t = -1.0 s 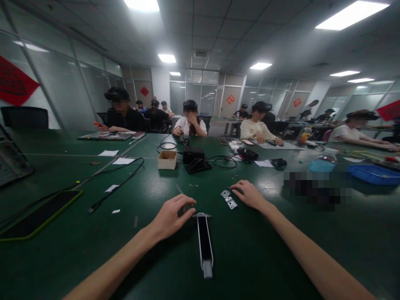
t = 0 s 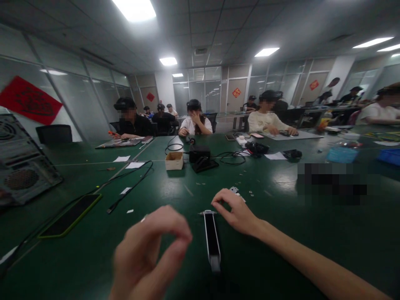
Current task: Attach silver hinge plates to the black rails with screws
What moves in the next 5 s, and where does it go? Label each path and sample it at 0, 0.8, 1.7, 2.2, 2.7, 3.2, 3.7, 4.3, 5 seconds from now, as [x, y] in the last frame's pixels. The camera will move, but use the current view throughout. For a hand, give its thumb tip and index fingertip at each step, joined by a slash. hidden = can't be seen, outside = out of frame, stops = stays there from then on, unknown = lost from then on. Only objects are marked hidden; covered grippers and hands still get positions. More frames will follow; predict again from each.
left hand: [180, 242]/[185, 232] [196, 212]/[198, 209] [200, 217]/[202, 216] [202, 222]/[203, 216] [200, 218]/[198, 213] [196, 206]/[198, 202] [195, 206]/[198, 203] [194, 216]/[195, 214] [200, 217]/[201, 216]
right hand: [214, 203]/[213, 207] [215, 205]/[215, 206] [218, 214]/[218, 216] [249, 173]/[247, 169] [250, 173]/[247, 174] [231, 176]/[231, 178] [195, 204]/[197, 206] [221, 213]/[218, 211] [219, 215]/[217, 216]

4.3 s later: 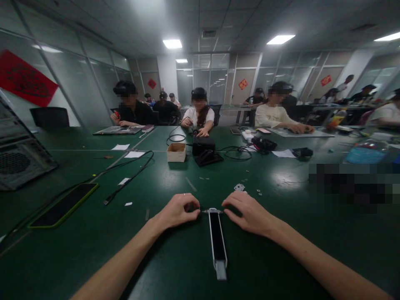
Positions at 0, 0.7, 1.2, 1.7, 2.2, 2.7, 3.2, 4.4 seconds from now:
silver hinge plate: [239, 187] [239, 187] [240, 188] [230, 188] [208, 207] [197, 210] [200, 212] hidden
left hand: [197, 213]/[198, 211] [204, 215]/[205, 214] [202, 208]/[203, 208] [201, 205]/[203, 203] [207, 206]/[206, 204] [196, 208]/[199, 207] [199, 210]/[200, 209] [201, 214]/[202, 213]
right hand: [228, 212]/[224, 209] [225, 213]/[223, 214] [239, 189]/[242, 185] [234, 193]/[232, 192] [219, 212]/[214, 209] [226, 214]/[226, 216] [225, 215]/[225, 216] [248, 199]/[244, 195]

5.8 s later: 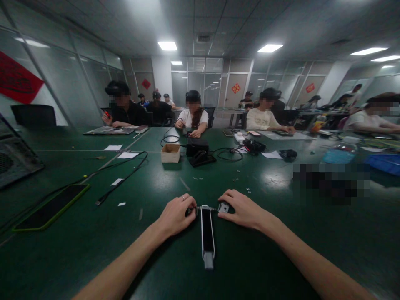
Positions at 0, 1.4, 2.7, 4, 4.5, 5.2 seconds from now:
right hand: [220, 214]/[219, 201] [224, 201]/[221, 196] [223, 199]/[219, 201] [220, 208]/[218, 209] stops

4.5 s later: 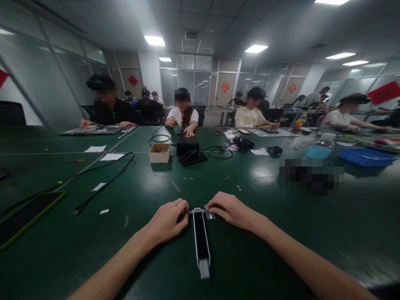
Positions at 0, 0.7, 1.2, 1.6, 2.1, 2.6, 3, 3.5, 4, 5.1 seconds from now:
left hand: [187, 216]/[188, 216] [187, 217]/[188, 216] [187, 217]/[187, 217] [186, 217]/[187, 217] [185, 216]/[187, 215] [182, 210]/[183, 210] [190, 207]/[192, 204] [194, 212]/[193, 206] [184, 213]/[185, 212] [188, 215]/[189, 212]
right hand: [211, 210]/[208, 211] [212, 210]/[208, 210] [211, 211]/[209, 212] [209, 215]/[209, 213] [213, 206]/[212, 204] [225, 180]/[225, 183] [199, 203]/[196, 207] [195, 207]/[191, 209] [212, 206]/[209, 207] [210, 213]/[208, 211]

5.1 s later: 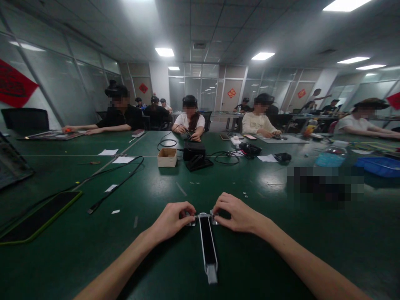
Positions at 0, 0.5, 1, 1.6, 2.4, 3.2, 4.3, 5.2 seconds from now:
right hand: [216, 217]/[215, 215] [242, 193]/[243, 191] [225, 201]/[222, 201] [217, 215]/[215, 214] [217, 217]/[214, 216] [216, 218]/[214, 215] [216, 221]/[215, 217] [216, 216]/[215, 217]

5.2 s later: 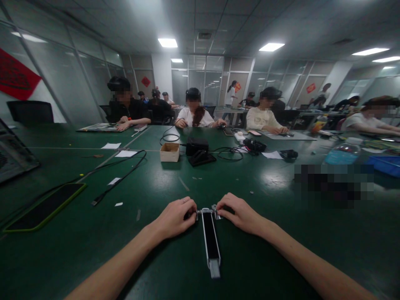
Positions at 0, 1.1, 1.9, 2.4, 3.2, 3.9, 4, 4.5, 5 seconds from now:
right hand: [219, 212]/[218, 213] [219, 211]/[217, 211] [220, 215]/[218, 212] [218, 212]/[218, 212] [219, 216]/[218, 212] [220, 214]/[219, 212] [219, 213]/[218, 213] [251, 191]/[249, 189] [218, 209]/[217, 208]

